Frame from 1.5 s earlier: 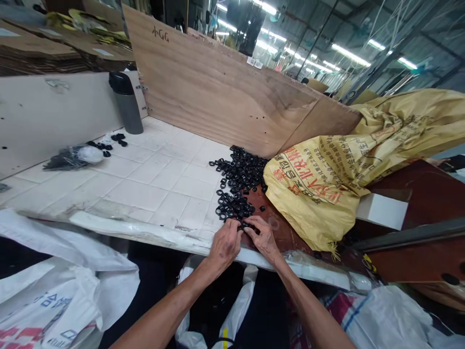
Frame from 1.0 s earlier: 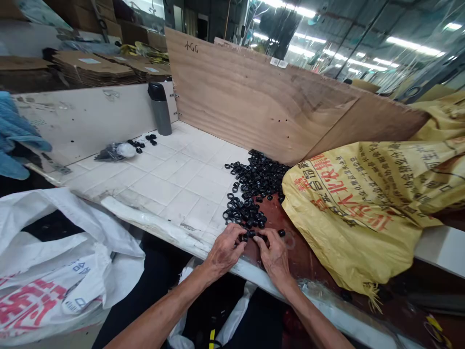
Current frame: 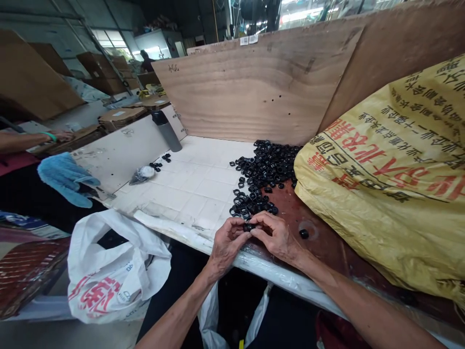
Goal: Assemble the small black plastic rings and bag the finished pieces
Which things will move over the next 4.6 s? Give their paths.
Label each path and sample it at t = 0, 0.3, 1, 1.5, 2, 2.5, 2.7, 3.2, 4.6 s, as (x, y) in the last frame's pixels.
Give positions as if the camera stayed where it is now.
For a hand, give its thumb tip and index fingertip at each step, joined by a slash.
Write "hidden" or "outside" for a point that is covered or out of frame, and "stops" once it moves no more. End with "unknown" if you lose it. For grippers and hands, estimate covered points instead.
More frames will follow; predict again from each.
right hand: (254, 228)/(250, 225) (254, 228)/(251, 225) (253, 226)/(254, 233) (253, 228)/(247, 224) (252, 227)/(248, 227) (254, 228)/(248, 224) (254, 229)/(250, 225) (252, 227)/(256, 235) (253, 229)/(249, 231)

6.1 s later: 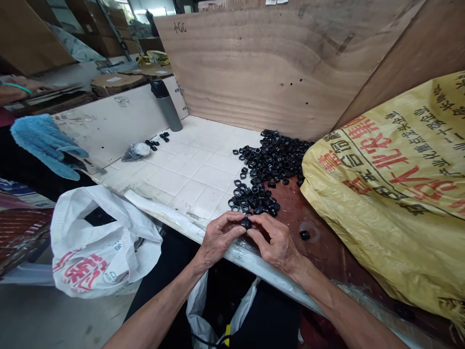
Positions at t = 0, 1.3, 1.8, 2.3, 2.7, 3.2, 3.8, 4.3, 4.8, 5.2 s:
small black plastic ring: hidden (241, 220) (242, 222) (240, 223) (242, 227) stops
small black plastic insert: hidden hidden hidden (255, 224) (247, 227) stops
left hand: (244, 229)/(244, 219) (235, 236)/(236, 230) (241, 228)/(244, 227) (240, 229)/(240, 217) (244, 233)/(243, 220) (244, 236)/(244, 225) stops
right hand: (252, 229)/(250, 224) (256, 229)/(249, 222) (261, 229)/(251, 228) (258, 227)/(251, 221) (251, 230)/(246, 223) (251, 230)/(247, 226) (251, 232)/(247, 229) (250, 232)/(254, 240) (250, 231)/(253, 237) (251, 230)/(251, 235)

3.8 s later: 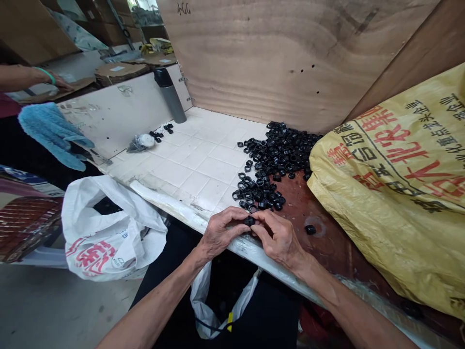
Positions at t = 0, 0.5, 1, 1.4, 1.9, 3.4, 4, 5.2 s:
small black plastic ring: (248, 221) (248, 218) (248, 219) (247, 219) (241, 239) hidden hidden hidden
small black plastic insert: (250, 221) (249, 218) (250, 219) (249, 219) (242, 239) hidden hidden hidden
left hand: (247, 227)/(248, 218) (246, 225)/(247, 217) (247, 227)/(247, 218) (247, 228)/(247, 218) (236, 247)/(242, 239) (252, 223)/(249, 211) (252, 225)/(253, 215) (252, 225)/(252, 215)
right hand: (255, 224)/(252, 221) (254, 224)/(257, 232) (255, 224)/(257, 229) (255, 222)/(255, 228) (248, 241)/(246, 241) (260, 219)/(257, 215) (256, 219)/(257, 224) (259, 217)/(262, 230)

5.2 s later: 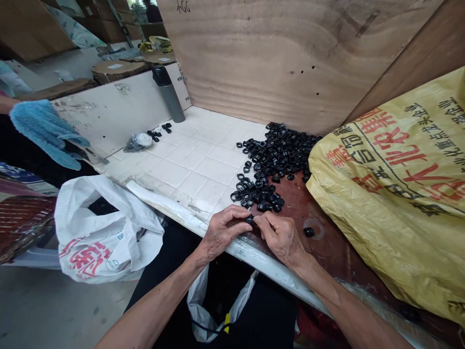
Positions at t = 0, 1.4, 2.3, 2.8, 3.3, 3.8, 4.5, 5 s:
small black plastic ring: (250, 221) (248, 226) (247, 227) (246, 238) hidden hidden hidden hidden
small black plastic ring: hidden hidden hidden hidden (247, 207) (248, 221) stops
small black plastic insert: hidden hidden hidden hidden hidden (268, 209) (255, 222) (250, 221)
left hand: (250, 229)/(250, 217) (247, 232)/(248, 224) (245, 235)/(245, 226) (236, 250)/(250, 246) (246, 212)/(251, 202) (239, 223)/(242, 215) (242, 225)/(251, 214) (247, 228)/(246, 215)
right hand: (258, 220)/(260, 233) (254, 227)/(256, 235) (252, 230)/(250, 231) (246, 237)/(253, 250) (271, 215)/(265, 207) (274, 215)/(267, 206) (254, 225)/(256, 220) (255, 225)/(249, 217)

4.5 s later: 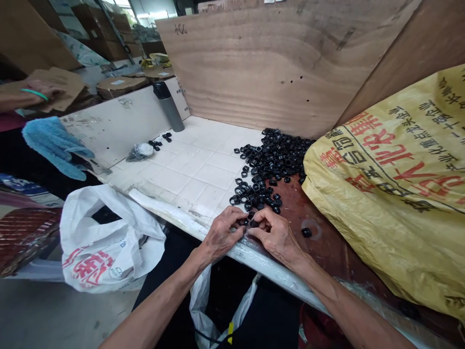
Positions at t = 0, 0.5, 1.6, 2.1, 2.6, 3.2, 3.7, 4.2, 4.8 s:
small black plastic ring: (244, 222) (245, 223) (246, 223) (246, 224) (246, 224) (245, 224) (239, 243) (241, 242) (244, 253)
small black plastic insert: (254, 224) (249, 223) (247, 224) (247, 224) (248, 224) (245, 224) (240, 243) (241, 242) (245, 253)
left hand: (241, 227)/(249, 216) (246, 230)/(245, 218) (247, 230)/(246, 223) (245, 231)/(245, 222) (243, 228)/(242, 221) (244, 231)/(243, 222) (237, 252)/(238, 245) (237, 251)/(242, 244) (240, 259)/(245, 254)
right hand: (253, 227)/(255, 222) (253, 226)/(247, 219) (252, 224)/(248, 221) (253, 225)/(255, 239) (249, 231)/(253, 232) (251, 228)/(250, 226) (244, 238)/(250, 249) (244, 241)/(245, 245) (253, 228)/(259, 234)

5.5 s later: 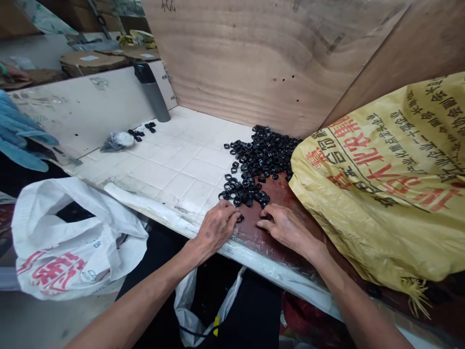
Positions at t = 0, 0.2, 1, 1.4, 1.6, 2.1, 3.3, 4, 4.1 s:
small black plastic ring: (240, 218) (238, 219) (236, 217) (235, 218) (234, 218) (234, 220) (233, 221) (228, 223) (229, 225)
small black plastic insert: (267, 217) (252, 217) (239, 217) (236, 218) (234, 219) (235, 220) (234, 221) (228, 223) (230, 225)
left hand: (238, 213)/(242, 215) (230, 221)/(234, 211) (237, 224)/(236, 212) (234, 225)/(235, 216) (233, 225)/(234, 216) (234, 224)/(233, 217) (232, 226)/(234, 218) (228, 230)/(228, 221) (227, 233)/(230, 224)
right hand: (262, 221)/(263, 220) (257, 220)/(255, 222) (243, 219)/(239, 216) (240, 220)/(239, 219) (239, 217)/(240, 226) (240, 216)/(238, 225) (240, 215)/(241, 227) (236, 226)/(236, 227) (236, 228)/(234, 229)

